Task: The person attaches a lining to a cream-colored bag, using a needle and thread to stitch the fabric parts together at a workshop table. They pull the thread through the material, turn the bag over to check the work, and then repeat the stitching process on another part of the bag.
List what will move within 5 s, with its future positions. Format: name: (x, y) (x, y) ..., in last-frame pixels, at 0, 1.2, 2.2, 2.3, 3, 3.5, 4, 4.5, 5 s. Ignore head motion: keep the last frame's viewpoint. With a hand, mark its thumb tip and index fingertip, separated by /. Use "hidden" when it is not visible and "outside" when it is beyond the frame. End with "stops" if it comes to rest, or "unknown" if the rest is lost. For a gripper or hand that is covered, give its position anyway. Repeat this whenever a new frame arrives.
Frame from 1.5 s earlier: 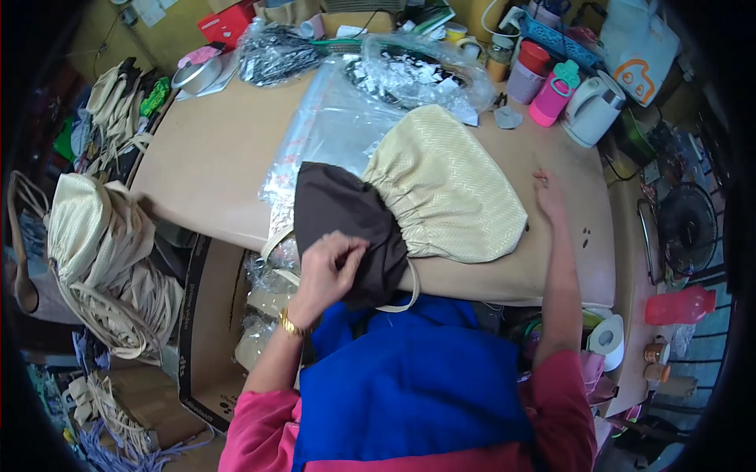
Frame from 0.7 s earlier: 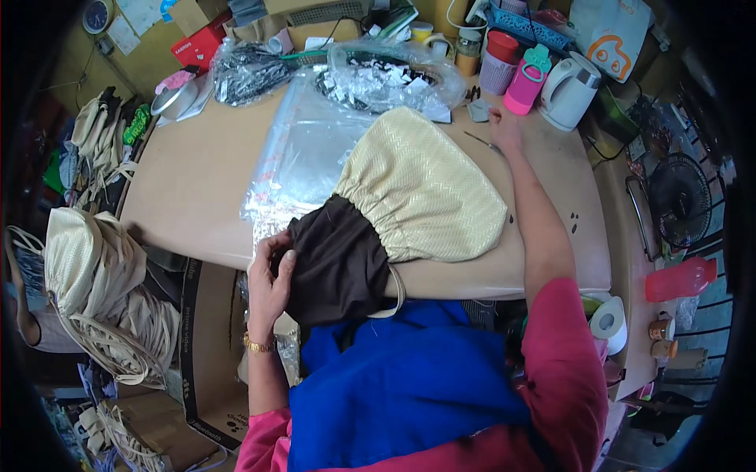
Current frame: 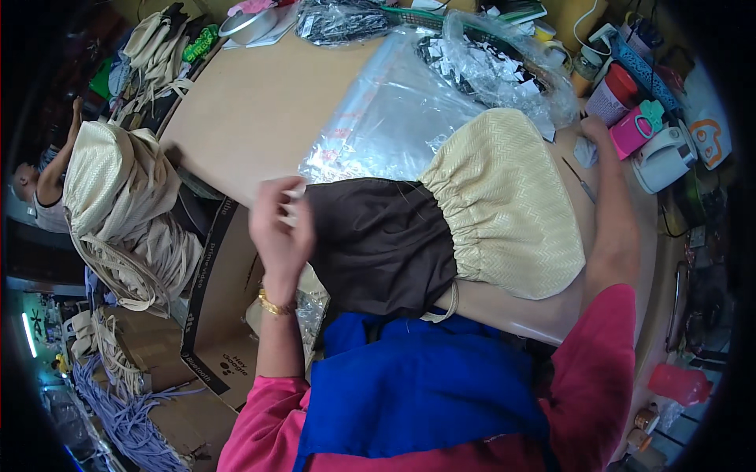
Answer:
cream woven bag with dark brown lining and straps: (455, 224) (460, 226) (435, 178) (435, 183) (436, 189) (431, 184) stops
black thread snips: (584, 116) (524, 223) (598, 193) (563, 238) (513, 236) (503, 237) (465, 247) (492, 269) (468, 258)
left hand: (314, 199)/(313, 187) (395, 236)/(379, 222) (427, 327)/(428, 319) (432, 332)/(433, 324) (461, 288)/(455, 250) (432, 269)/(425, 267) (447, 263)/(445, 243) (450, 244)/(447, 244) (439, 233)/(439, 238)
right hand: (583, 128)/(585, 127) (502, 214)/(506, 195) (572, 181)/(571, 174) (542, 225)/(537, 225) (493, 231)/(499, 231) (495, 242)/(503, 236) (459, 243)/(460, 236) (471, 263)/(475, 256) (466, 261)/(473, 246)

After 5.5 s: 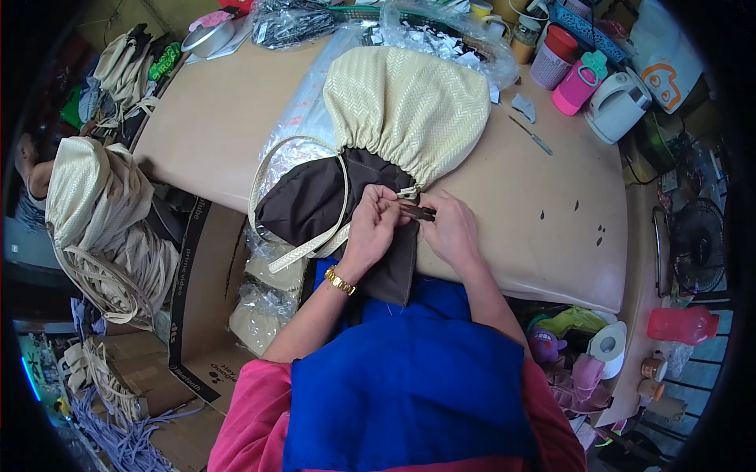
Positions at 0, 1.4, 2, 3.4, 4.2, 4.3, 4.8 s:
black thread snips: (418, 212) (448, 207) (449, 212) (436, 202) (447, 202) (449, 215) (528, 203)
left hand: (399, 205)/(398, 200) (413, 222)/(413, 201) (414, 218)/(416, 200) (394, 194)/(392, 200) (393, 234)/(389, 246) (384, 257)/(376, 266) (397, 280)/(407, 258)
right hand: (418, 216)/(425, 207) (454, 216)/(455, 205) (456, 220)/(455, 212) (434, 213)/(440, 191) (433, 209)/(446, 200) (434, 214)/(447, 207) (491, 209)/(492, 198)

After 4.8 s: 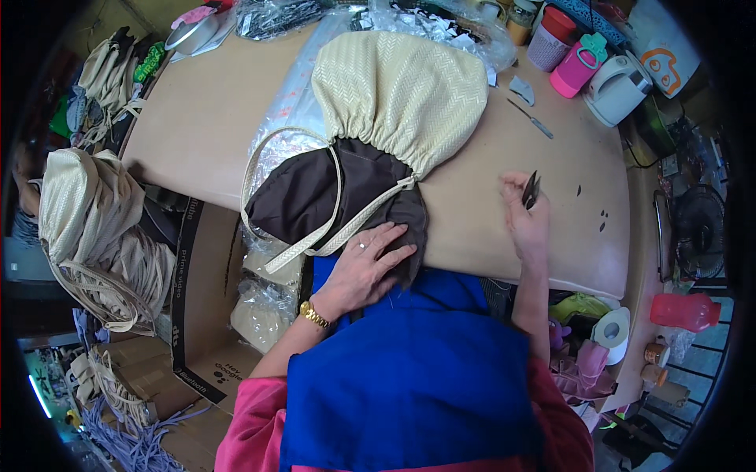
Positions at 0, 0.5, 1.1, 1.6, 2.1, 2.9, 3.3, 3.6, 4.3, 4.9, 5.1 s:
cream woven bag with dark brown lining and straps: (378, 142) (376, 142) (376, 142) (374, 142) (375, 143) (391, 138) (414, 162) (414, 160) (413, 159) (410, 151) (406, 150)
black thread snips: (530, 190) (431, 204) (449, 203) (437, 214) (400, 225) (531, 205) (549, 186) (536, 181) stops
left hand: (396, 273)/(406, 250) (391, 233)/(393, 206) (382, 215)/(382, 197) (359, 207)/(376, 215) (366, 209)/(382, 226) (340, 199)/(340, 179) (355, 212)/(353, 191) (361, 198)/(353, 201) (384, 250)/(364, 249) (371, 172)/(350, 106) (363, 157)/(363, 118)
right hand: (491, 197)/(492, 185) (399, 211)/(411, 216) (416, 202)/(429, 215) (426, 223)/(430, 197) (418, 233)/(422, 235) (503, 212)/(505, 203) (550, 196)/(558, 176) (395, 253)/(391, 206) (413, 269)/(408, 248) (474, 178)/(471, 181) (432, 228)/(437, 221)

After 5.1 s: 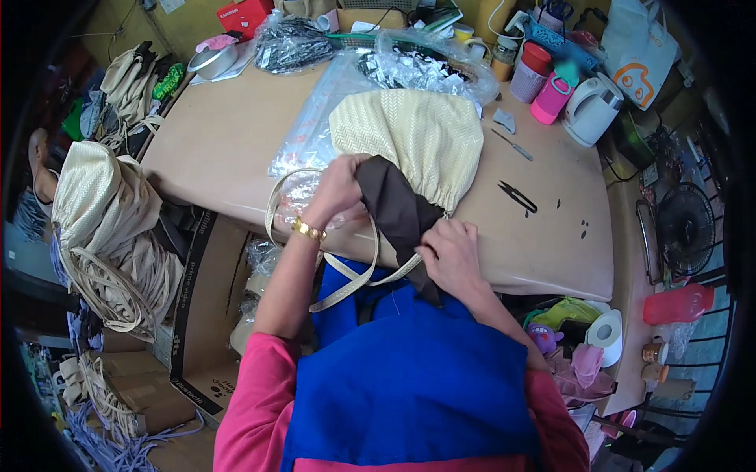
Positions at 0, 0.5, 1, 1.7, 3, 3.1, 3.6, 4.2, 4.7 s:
cream woven bag with dark brown lining and straps: (406, 175) (414, 145) (420, 183) (416, 120) (428, 138) (424, 134) (456, 121) (437, 170) (433, 174)
black thread snips: (519, 197) (519, 197) (519, 197) (519, 197) (519, 197) (519, 197) (519, 197) (526, 202) (448, 245)
left hand: (371, 178)/(372, 146) (370, 107)/(368, 106) (406, 198)/(415, 180) (433, 137)/(437, 127) (453, 182)/(456, 175) (432, 149)/(434, 143) (469, 199)/(477, 190) (421, 247)/(422, 218) (399, 261)/(393, 251)
right hand: (430, 238)/(434, 231) (485, 189)/(491, 170) (439, 305)/(440, 290) (446, 185)/(443, 164) (423, 192)/(418, 180) (414, 192)/(412, 178) (421, 186)/(417, 170) (532, 207)/(534, 205) (425, 248)/(423, 248)

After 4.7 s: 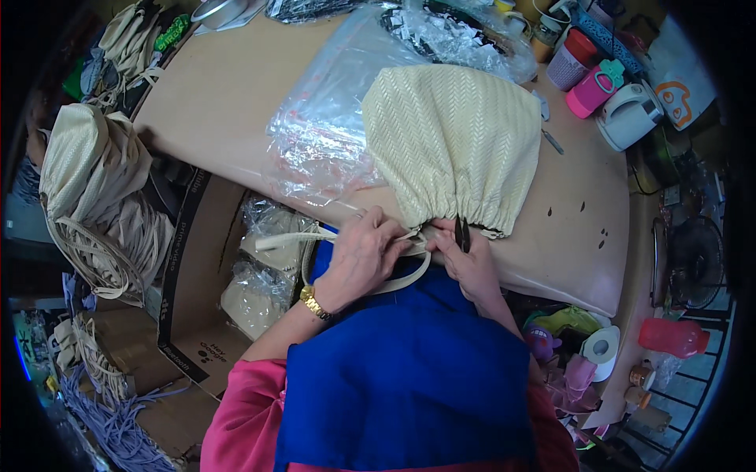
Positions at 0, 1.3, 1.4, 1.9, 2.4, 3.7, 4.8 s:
cream woven bag with dark brown lining and straps: (455, 150) (520, 131) (521, 134) (489, 122) (452, 134) (527, 204) (517, 199)
black thread snips: (462, 234) (524, 212) (525, 213) (505, 244) (540, 103) stops
thin metal needle tool with a flat handle: (552, 140) (552, 140) (552, 140) (552, 140) hidden (489, 191) (493, 247)
left hand: (405, 245)/(399, 233) (469, 226)/(460, 172) (461, 225)/(460, 182) (467, 254)/(447, 151) (390, 194)/(365, 134) (444, 253)/(455, 215) (444, 248)/(441, 233)
right hand: (436, 233)/(432, 231) (507, 206)/(491, 195) (510, 209)/(496, 198) (495, 225)/(501, 207) (531, 115)/(543, 102) (481, 198)/(476, 178) (508, 264)/(493, 245)

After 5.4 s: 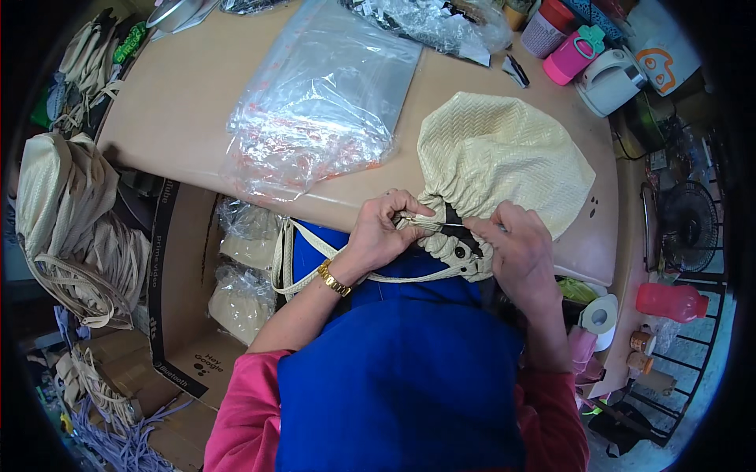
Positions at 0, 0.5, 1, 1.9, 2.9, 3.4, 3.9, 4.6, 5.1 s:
thin metal needle tool with a flat handle: (461, 225) (463, 230) (456, 221) (460, 223) (452, 220) (453, 221) (440, 218) (456, 225) (446, 221)
right hand: (496, 237)/(474, 223) (485, 227)/(468, 222) (491, 237)/(469, 222) (499, 237)/(473, 220) (483, 224)/(466, 216) (488, 227)/(465, 218) (479, 231)/(456, 216) (470, 231)/(461, 220) (468, 232)/(451, 217)

